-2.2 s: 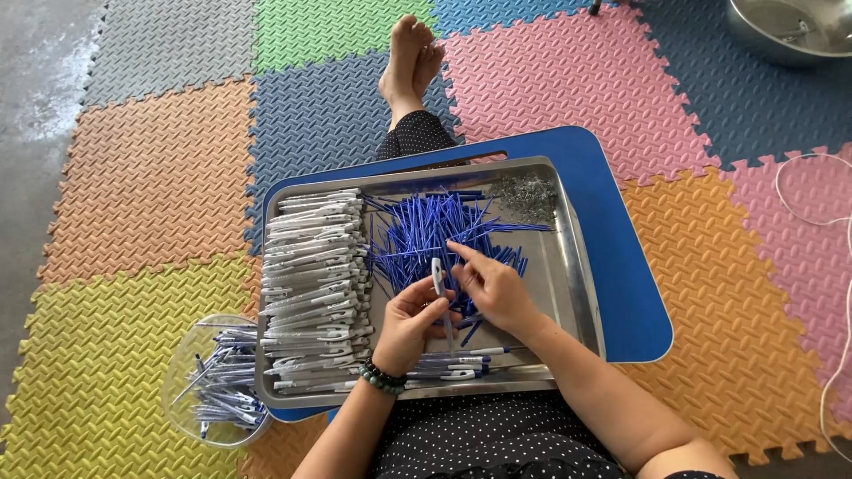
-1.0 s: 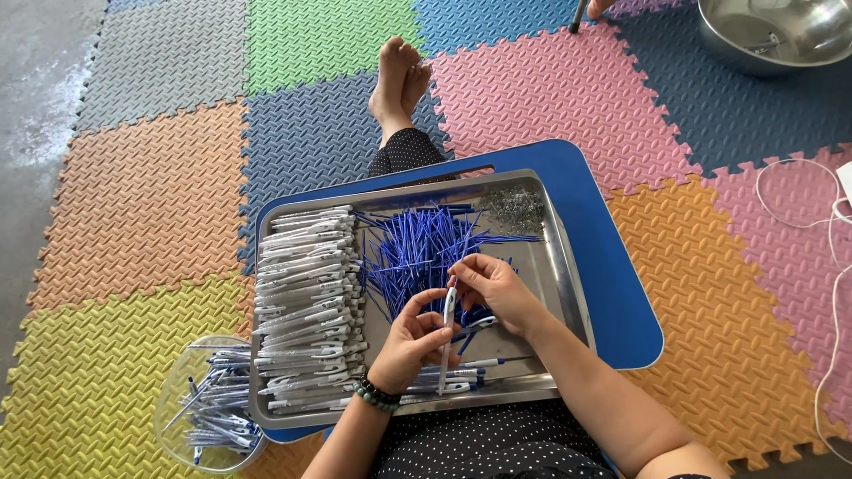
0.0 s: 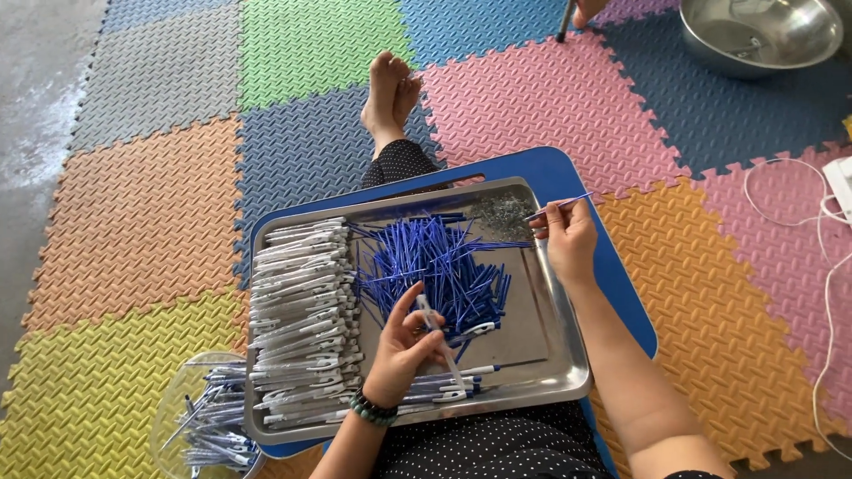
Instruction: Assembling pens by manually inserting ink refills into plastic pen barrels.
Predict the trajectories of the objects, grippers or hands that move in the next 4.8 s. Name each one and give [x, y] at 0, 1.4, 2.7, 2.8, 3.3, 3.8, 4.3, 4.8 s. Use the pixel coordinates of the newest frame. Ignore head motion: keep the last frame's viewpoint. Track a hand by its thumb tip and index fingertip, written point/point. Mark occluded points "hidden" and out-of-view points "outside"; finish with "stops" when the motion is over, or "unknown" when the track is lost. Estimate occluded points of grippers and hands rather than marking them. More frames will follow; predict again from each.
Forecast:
white and clear pen barrel: [439, 339] [292, 335] [289, 350] stops
white and clear pen barrel: [466, 335] [466, 335] [415, 310] [419, 312] [426, 320] [428, 320] [435, 330] [446, 347]
blue ink refill: [562, 202] [571, 199] [454, 287] [462, 287] [460, 297] [459, 305] hidden hidden
blue pen plunger: hidden hidden hidden hidden hidden hidden [439, 287] [498, 252]
left hand: [437, 336]/[419, 282] [294, 325]/[276, 329] [419, 310]/[412, 287] [423, 314]/[419, 290] [429, 320]/[427, 298] [432, 320]/[428, 296] [435, 335]/[434, 317] [450, 348]/[454, 331]
right hand: [549, 208]/[551, 209] [562, 200]/[556, 203] [431, 299]/[437, 293] [430, 302]/[436, 296] [424, 310]/[431, 305] [426, 309]/[427, 296] [442, 277]/[440, 292] [521, 223]/[507, 222]

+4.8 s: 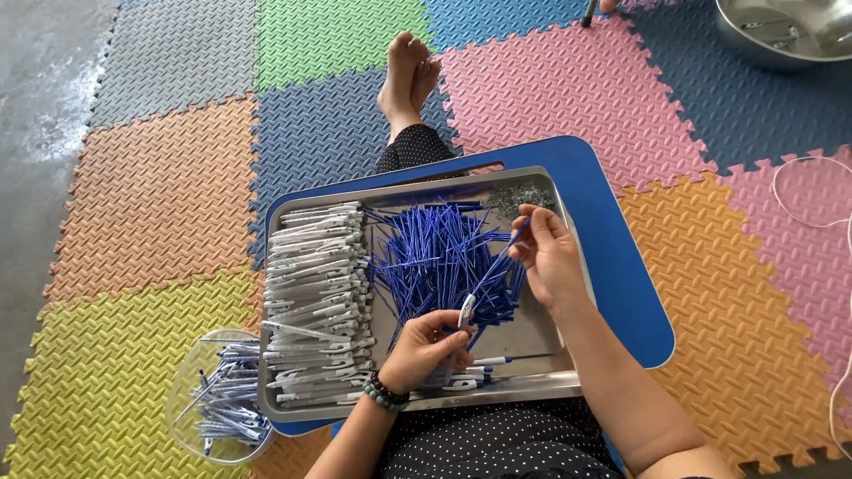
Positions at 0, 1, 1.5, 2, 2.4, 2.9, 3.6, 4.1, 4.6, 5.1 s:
white and clear pen barrel: [458, 333] [447, 325] [439, 336] [419, 334] [386, 328] [294, 321] [252, 324] [292, 290] hidden hidden
blue ink refill: hidden hidden hidden [459, 329] [479, 278] [538, 201] [537, 220] [548, 213] [547, 216] [560, 212]
left hand: [463, 334]/[467, 317] [450, 323]/[446, 303] [443, 320]/[435, 288] [425, 313]/[437, 323] [382, 316]/[400, 307] [284, 337]/[277, 323] [252, 333]/[250, 321] [296, 294]/[297, 284] [321, 294]/[304, 266] [371, 308]/[358, 282]
right hand: [539, 211]/[524, 210] [459, 279]/[448, 266] [466, 277]/[447, 282] [448, 303]/[435, 316] [479, 273]/[467, 270] [532, 209]/[531, 199] [533, 225]/[531, 214] [542, 217]/[542, 210] [540, 220]/[540, 213] [556, 207]/[537, 212]

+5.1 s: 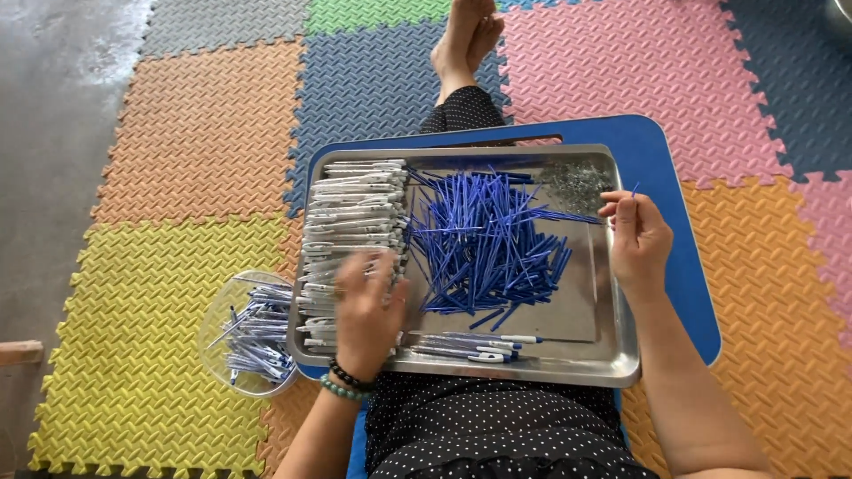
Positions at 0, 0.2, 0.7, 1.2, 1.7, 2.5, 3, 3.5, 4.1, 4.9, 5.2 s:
white and clear pen barrel: hidden hidden [491, 341] [494, 277] [486, 276] [481, 273] [484, 283] [488, 281] [491, 285] stops
blue ink refill: [628, 202] [614, 211] [580, 220] [575, 215] [577, 232] [573, 240] [568, 244] [556, 255] [544, 262] [540, 280] [536, 284]
left hand: [409, 278]/[399, 250] [491, 340]/[493, 331] [494, 350]/[491, 337] [500, 284]/[499, 269] [495, 283]/[491, 259] [491, 281]/[486, 257] [491, 285]/[488, 265] [496, 287]/[487, 254] [494, 289]/[490, 255] [487, 288]/[481, 258] [491, 290]/[482, 260]
right hand: [625, 196]/[601, 199] [613, 209]/[585, 222] [554, 231]/[549, 216] [553, 227]/[549, 231] [542, 243]/[546, 235] [538, 248]/[540, 243] [530, 256]/[534, 248] [522, 268]/[521, 258] [502, 277]/[506, 271] [493, 284]/[503, 278] [493, 284]/[503, 280]

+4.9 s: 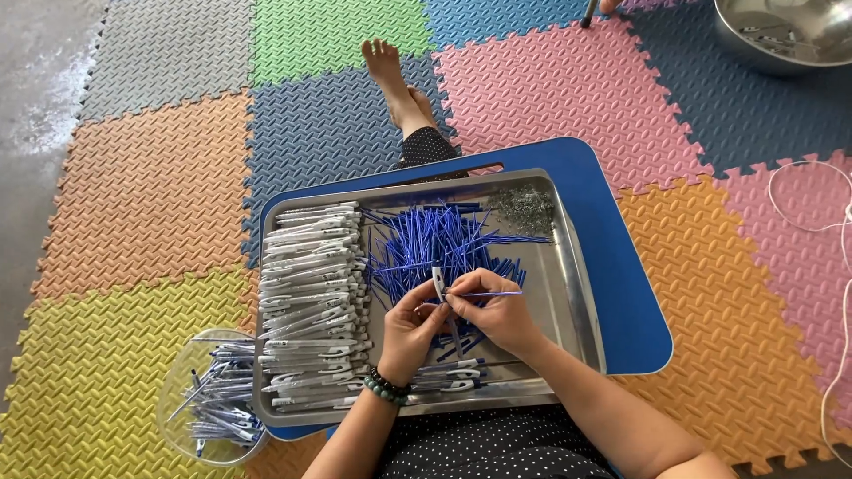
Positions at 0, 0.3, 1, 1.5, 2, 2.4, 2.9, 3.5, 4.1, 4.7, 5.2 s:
white and clear pen barrel: [446, 309] [445, 310] [452, 321] [455, 339] [449, 331] [439, 353] [421, 318] [295, 315] [302, 301] hidden hidden
blue ink refill: [487, 294] [484, 298] [488, 263] [564, 213] hidden hidden hidden hidden hidden hidden hidden
blue ink refill: hidden hidden hidden hidden hidden [454, 286] [451, 303] [532, 197] [552, 197] [547, 224] [544, 245]
blue pen plunger: hidden hidden [450, 274] [512, 226] hidden hidden hidden hidden hidden hidden hidden
left hand: [442, 308]/[434, 280] [446, 310]/[434, 282] [452, 319]/[447, 292] [456, 339]/[460, 301] [449, 324]/[435, 274] [443, 327]/[446, 297] [432, 301]/[428, 310] [277, 303]/[218, 267] [295, 301]/[276, 298] [444, 360]/[444, 351] [445, 371]/[445, 362]
right hand: [444, 304]/[453, 296] [444, 304]/[453, 298] [447, 272]/[453, 282] [528, 204]/[523, 209] [459, 276]/[471, 244] [457, 263]/[449, 274] [450, 285]/[442, 289] [530, 213]/[529, 203] [542, 202]/[542, 194] [520, 235]/[512, 237] [510, 250]/[509, 241]

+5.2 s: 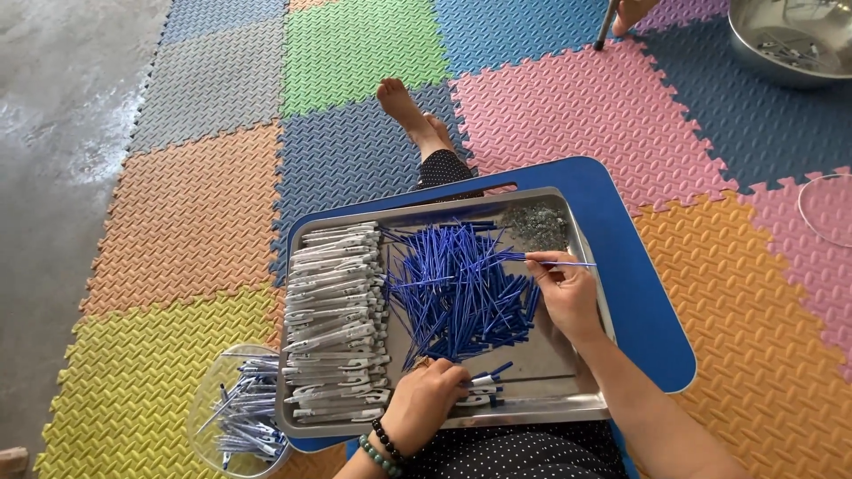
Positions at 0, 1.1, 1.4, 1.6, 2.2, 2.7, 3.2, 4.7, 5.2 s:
white and clear pen barrel: [459, 386] [453, 334] [452, 335] [452, 336] [448, 333] [459, 352] [459, 359] [442, 356] [383, 351]
blue ink refill: [562, 263] [487, 308] [486, 311] [483, 317] hidden hidden hidden hidden hidden
blue ink refill: hidden hidden hidden hidden hidden hidden hidden [470, 346] [527, 258]
blue pen plunger: hidden hidden hidden hidden hidden [462, 299] [510, 253] hidden hidden
left hand: [465, 389]/[465, 381] [444, 328]/[444, 303] [444, 328]/[441, 303] [445, 329]/[442, 302] [440, 326]/[440, 300] [455, 344]/[459, 316] [455, 352]/[459, 319] [444, 340]/[457, 340] [373, 335]/[380, 318]
right hand: [527, 268]/[527, 259] [453, 325]/[457, 316] [454, 327]/[457, 319] [455, 329]/[456, 321] [467, 320]/[467, 256] [461, 280]/[458, 292] [526, 225]/[515, 232] [462, 321]/[451, 334] [520, 262]/[517, 250]

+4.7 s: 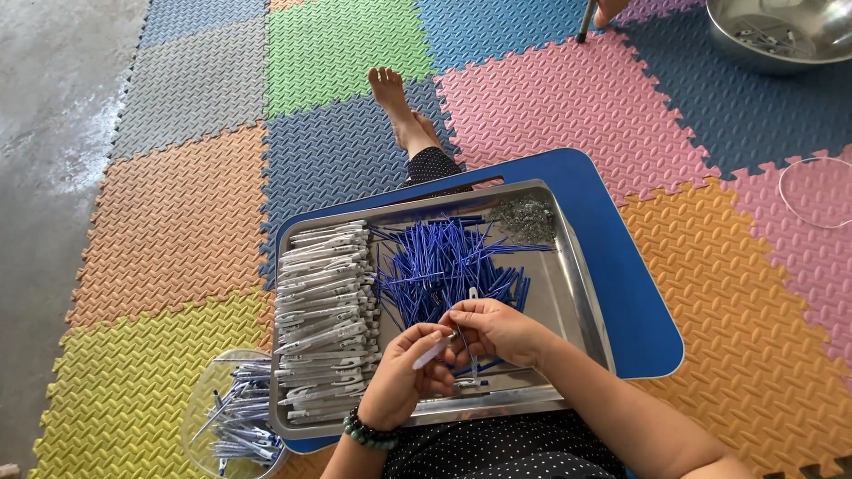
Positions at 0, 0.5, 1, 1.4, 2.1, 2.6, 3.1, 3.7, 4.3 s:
white and clear pen barrel: [434, 350] [374, 347] [313, 315] hidden hidden hidden hidden hidden hidden
white and clear pen barrel: [474, 333] [474, 333] [474, 333] [474, 333] [447, 320] [442, 325] [436, 326] [415, 321] [428, 320]
blue ink refill: [462, 339] [517, 250] [551, 222] [540, 217] [504, 271] [480, 298] [477, 312] hidden hidden
left hand: [436, 334]/[449, 334] [364, 331]/[371, 314] [296, 312]/[299, 314] [351, 308]/[353, 305] [453, 329]/[446, 299] [451, 335]/[434, 300] [450, 339]/[436, 303] [429, 337]/[419, 305] [442, 336]/[431, 298]
right hand: [454, 315]/[443, 328] [510, 254]/[507, 243] [546, 222]/[547, 219] [533, 224]/[531, 229] [480, 283]/[481, 281] [446, 314]/[452, 307] [446, 324]/[453, 318] [459, 312]/[455, 259] [428, 267]/[430, 277]

